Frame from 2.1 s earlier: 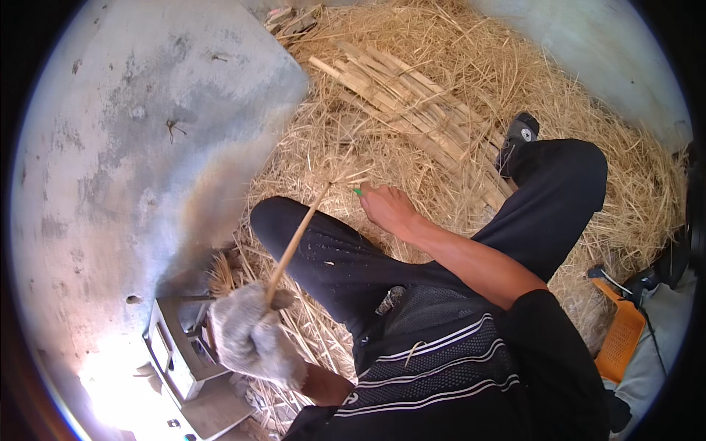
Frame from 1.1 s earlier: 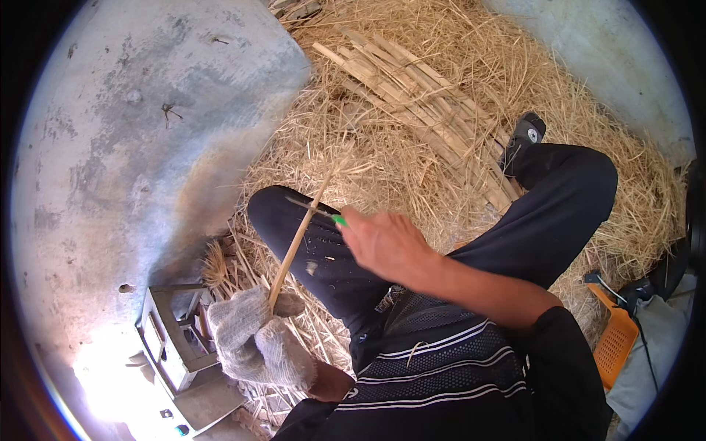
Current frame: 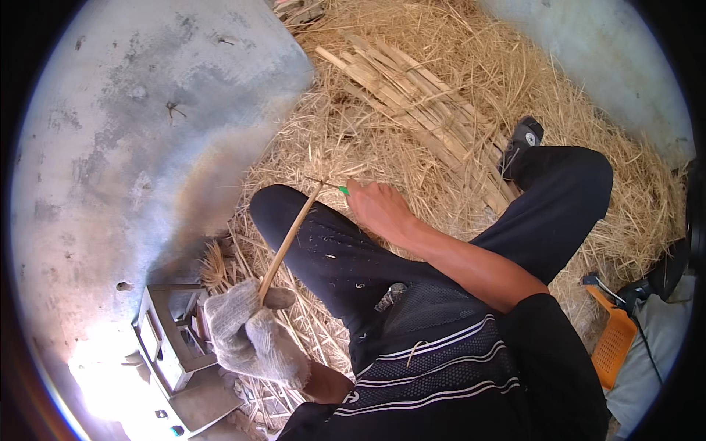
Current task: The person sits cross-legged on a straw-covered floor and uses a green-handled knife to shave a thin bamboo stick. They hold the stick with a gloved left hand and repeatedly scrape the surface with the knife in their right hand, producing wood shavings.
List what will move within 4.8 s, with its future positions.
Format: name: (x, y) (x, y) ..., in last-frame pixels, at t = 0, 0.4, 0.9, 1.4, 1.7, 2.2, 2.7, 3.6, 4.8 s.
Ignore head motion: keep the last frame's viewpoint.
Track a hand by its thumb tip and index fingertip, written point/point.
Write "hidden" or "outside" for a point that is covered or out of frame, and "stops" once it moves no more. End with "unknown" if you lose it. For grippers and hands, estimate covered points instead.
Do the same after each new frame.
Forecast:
thin bamboo stick: (295, 229) (293, 225) (288, 229) (276, 236) (277, 239) (281, 233) (271, 241) (268, 238) (280, 235)
green-handled knife: (343, 190) (349, 181) (322, 215) (293, 237) (309, 212) (331, 190) (329, 186) (299, 215) (323, 200)
left hand: (255, 311)/(248, 291) (248, 298)/(243, 283) (237, 295)/(237, 287) (222, 301)/(225, 294) (228, 306)/(228, 296) (223, 306)/(223, 296) (215, 305)/(215, 296) (209, 301)/(210, 293) (230, 300)/(225, 292)
right hand: (355, 196)/(359, 191) (351, 183)/(361, 179) (319, 231)/(329, 220) (304, 246)/(313, 235) (318, 222)/(325, 208) (344, 197)/(343, 185) (340, 190)/(339, 182) (308, 232)/(313, 218) (339, 196)/(341, 191)

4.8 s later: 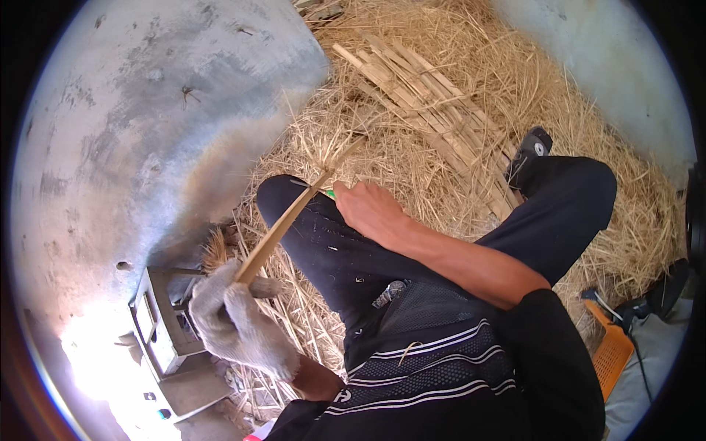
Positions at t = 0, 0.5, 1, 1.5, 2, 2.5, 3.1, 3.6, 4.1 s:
thin bamboo stick: (286, 220) (309, 212) (296, 206) (286, 209) (299, 207) (295, 210) (299, 204) (299, 207) (300, 210)
green-handled knife: (330, 194) (358, 178) (327, 207) (301, 252) (351, 188) (345, 191) (352, 183) (345, 183) (330, 190)
left hand: (230, 280)/(225, 273) (263, 278)/(254, 268) (233, 276)/(226, 268) (232, 279)/(227, 273) (252, 282)/(237, 269) (249, 291)/(235, 274) (254, 283)/(241, 263) (254, 289)/(242, 274) (236, 295)/(232, 272)
right hand: (346, 192)/(348, 187) (357, 187)/(365, 184) (331, 214)/(344, 218) (307, 248)/(323, 241) (347, 199)/(358, 200) (345, 199)/(354, 198) (353, 188)/(363, 189) (341, 193)/(348, 187) (346, 203)/(345, 193)

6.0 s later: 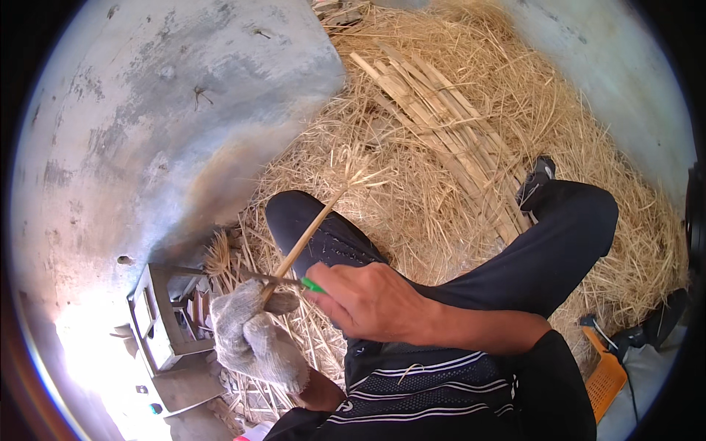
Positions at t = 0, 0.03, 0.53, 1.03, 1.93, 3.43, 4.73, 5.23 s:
thin bamboo stick: (308, 233) (311, 235) (322, 232) (311, 237) (316, 241) (320, 235) (331, 234) (328, 238)
green-handled knife: (310, 284) (327, 253) (353, 226) (324, 250) (340, 227) (338, 231) (348, 218) (338, 226)
left hand: (261, 317)/(254, 290) (263, 317)/(257, 291) (266, 317)/(258, 286) (255, 317)/(249, 284) (265, 315)/(260, 283) (259, 317)/(258, 280) (274, 311)/(278, 278) (271, 313)/(268, 275)
right hand: (320, 278)/(332, 266) (324, 273)/(335, 262) (354, 233)/(367, 231) (325, 259)/(336, 252) (343, 235)/(356, 229) (346, 238)/(359, 236) (357, 228)/(369, 225) (342, 235)/(355, 236)

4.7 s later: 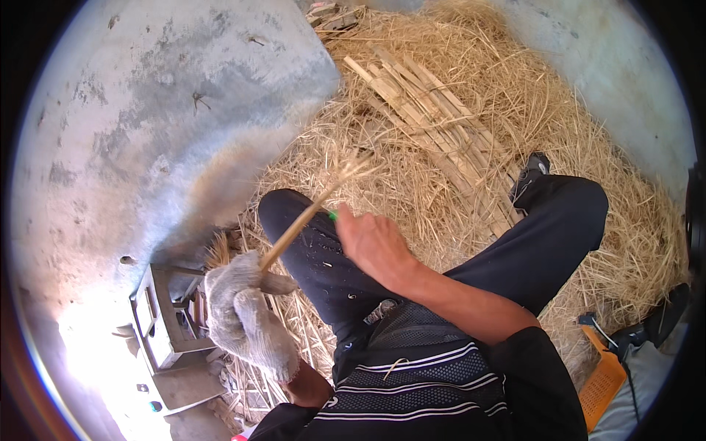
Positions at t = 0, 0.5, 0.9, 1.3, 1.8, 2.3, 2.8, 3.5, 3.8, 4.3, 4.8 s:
thin bamboo stick: (300, 223) (298, 227) (294, 229) (295, 229) (304, 229) (292, 222) (287, 222) (304, 228) (301, 228) (287, 229) (283, 232)
green-handled knife: (332, 215) (321, 222) (315, 228) (325, 217) (351, 203) (337, 214) (335, 214) (342, 237) (339, 237) (335, 234) (328, 247)
left hand: (246, 291)/(254, 264) (244, 293)/(245, 261) (241, 295)/(248, 266) (247, 297)/(250, 268) (253, 295)/(257, 269) (235, 296)/(243, 263) (241, 296)/(249, 277) (307, 329)/(280, 298) (300, 320)/(275, 305) (280, 314)/(260, 292) (272, 295)/(257, 282)
right hand: (340, 224)/(353, 222) (325, 231)/(338, 232) (317, 234)/(331, 232) (332, 222)/(342, 218) (359, 211)/(365, 210) (340, 225)/(350, 224) (335, 223)/(343, 218) (342, 247)/(355, 241) (336, 246)/(351, 245) (332, 242)/(344, 238) (321, 253)/(334, 249)

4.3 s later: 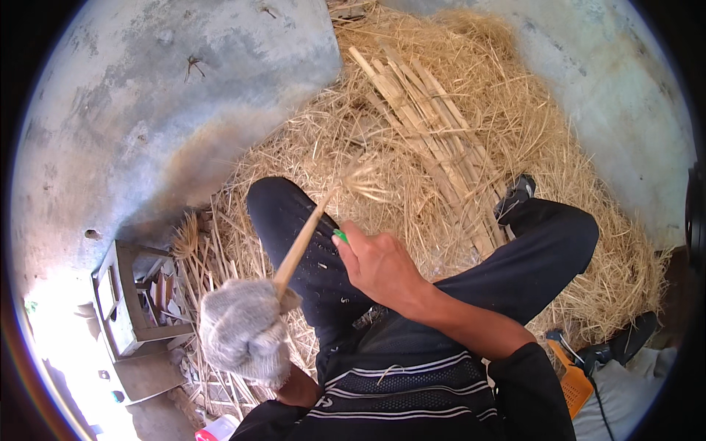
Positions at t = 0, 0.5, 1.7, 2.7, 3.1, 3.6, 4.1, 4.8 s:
thin bamboo stick: (308, 230) (304, 233) (287, 240) (279, 243) (277, 242) (272, 239) (277, 244) (289, 240)
green-handled knife: (340, 235) (333, 249) (334, 220) (310, 247) (320, 223) (321, 218) (316, 213) (330, 183)
left hand: (295, 330)/(270, 303) (287, 308)/(266, 291) (270, 306)/(252, 290) (237, 305)/(235, 283) (218, 313)/(220, 294) (209, 299)/(211, 279) (220, 307)/(217, 284) (219, 306)/(230, 283)
right hand: (336, 243)/(349, 240) (326, 256)/(338, 251) (331, 222)/(342, 218) (308, 248)/(322, 243) (321, 228)/(331, 223) (324, 226)/(335, 221) (323, 221)/(334, 215) (337, 202)/(338, 194)

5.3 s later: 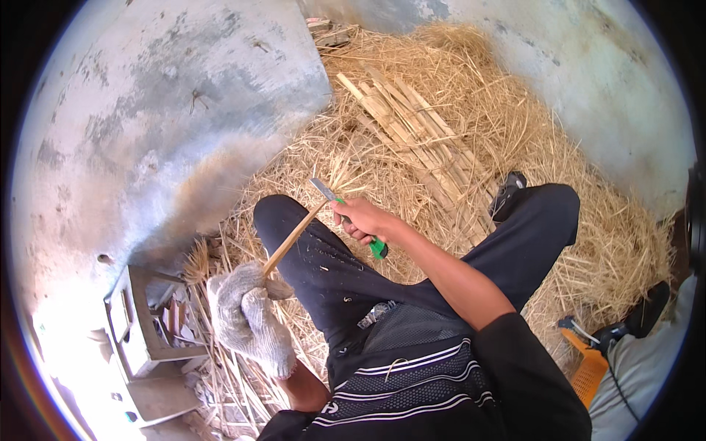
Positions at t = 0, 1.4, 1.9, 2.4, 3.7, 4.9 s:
thin bamboo stick: (296, 234) (307, 222) (297, 224) (303, 227) (309, 226) (333, 246)
green-handled knife: (341, 203) (333, 218) (340, 224) (336, 237) (354, 220) (354, 281)
left hand: (254, 291)/(252, 272) (270, 291)/(263, 261) (259, 289)/(258, 264) (266, 309)/(273, 297) (280, 317)/(283, 302) (343, 320)/(324, 319)
right hand: (333, 204)/(340, 224) (340, 225)/(348, 224) (342, 229)/(345, 226) (336, 255)/(337, 242) (355, 227)/(362, 222) (355, 286)/(358, 278)

